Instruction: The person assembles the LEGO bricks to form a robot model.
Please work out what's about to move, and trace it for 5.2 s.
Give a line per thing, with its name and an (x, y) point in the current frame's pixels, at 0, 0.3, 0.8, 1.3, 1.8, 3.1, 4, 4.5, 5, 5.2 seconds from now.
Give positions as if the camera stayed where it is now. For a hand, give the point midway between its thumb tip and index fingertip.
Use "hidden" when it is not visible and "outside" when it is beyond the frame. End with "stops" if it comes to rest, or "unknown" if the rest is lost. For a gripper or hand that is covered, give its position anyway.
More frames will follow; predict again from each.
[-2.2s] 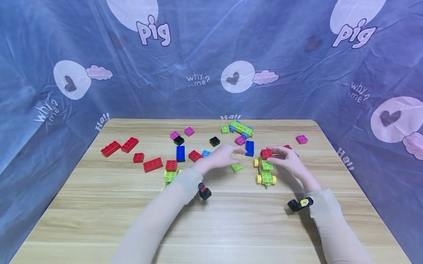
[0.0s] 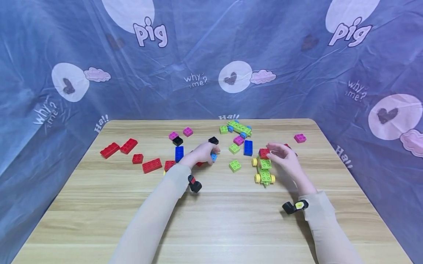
light blue flat 2x4 brick: (213, 157) (214, 157) (216, 155) (220, 153) (223, 156) (222, 181) (222, 192) stops
left hand: (220, 158) (219, 158) (225, 154) (229, 152) (231, 154) (231, 180) (231, 193) (229, 194) (222, 197) (220, 198)
right hand: (274, 151) (274, 151) (275, 151) (272, 148) (255, 151) (231, 183) (230, 195) (231, 197) stops

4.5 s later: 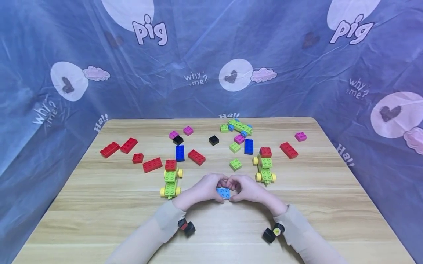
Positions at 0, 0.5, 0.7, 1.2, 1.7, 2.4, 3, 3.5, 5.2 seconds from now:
left hand: (230, 193) (223, 196) stops
right hand: (233, 196) (234, 197) (234, 197) (235, 198) (231, 197) (236, 183) (281, 143) (293, 142) (293, 148)

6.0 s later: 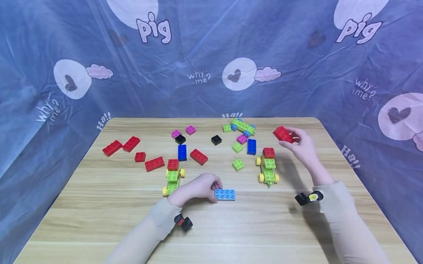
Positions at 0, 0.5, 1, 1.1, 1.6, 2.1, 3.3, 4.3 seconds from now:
red 2x4 brick: (284, 136) (263, 143) (244, 160) (242, 163) (236, 181) (236, 190) stops
right hand: (288, 135) (265, 143) (246, 161) (244, 164) (238, 184) (238, 194) (234, 194) (232, 194)

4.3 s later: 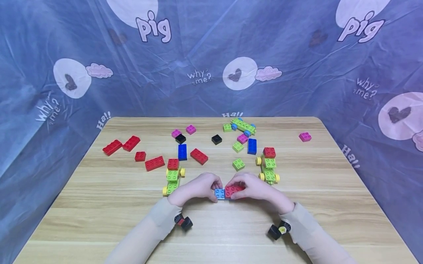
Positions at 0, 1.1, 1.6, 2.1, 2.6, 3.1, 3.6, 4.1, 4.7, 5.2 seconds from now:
right hand: (232, 194) (233, 195) (234, 195) (234, 195) (234, 195) (234, 196) (234, 196) (234, 196) (231, 191) (221, 168)

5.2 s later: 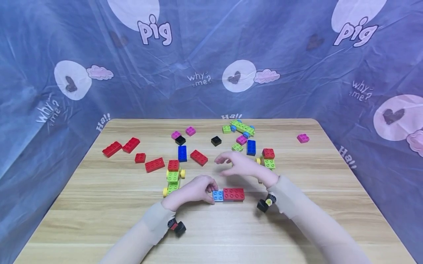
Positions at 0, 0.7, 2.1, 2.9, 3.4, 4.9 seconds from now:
red 2x4 brick: (199, 158) (199, 158) (199, 157) (199, 157) (199, 156) (210, 160)
right hand: (221, 169) (209, 158) (201, 156) (201, 159) (201, 159) (215, 161)

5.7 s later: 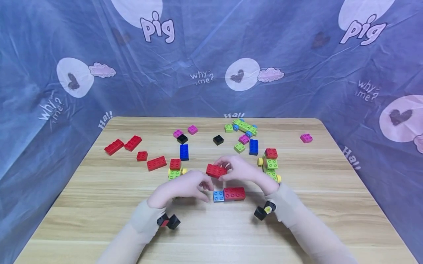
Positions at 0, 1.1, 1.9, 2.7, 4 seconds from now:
red 2x4 brick: (217, 171) (214, 187) (215, 192) stops
right hand: (220, 174) (218, 191) (219, 196) (219, 197) (223, 196)

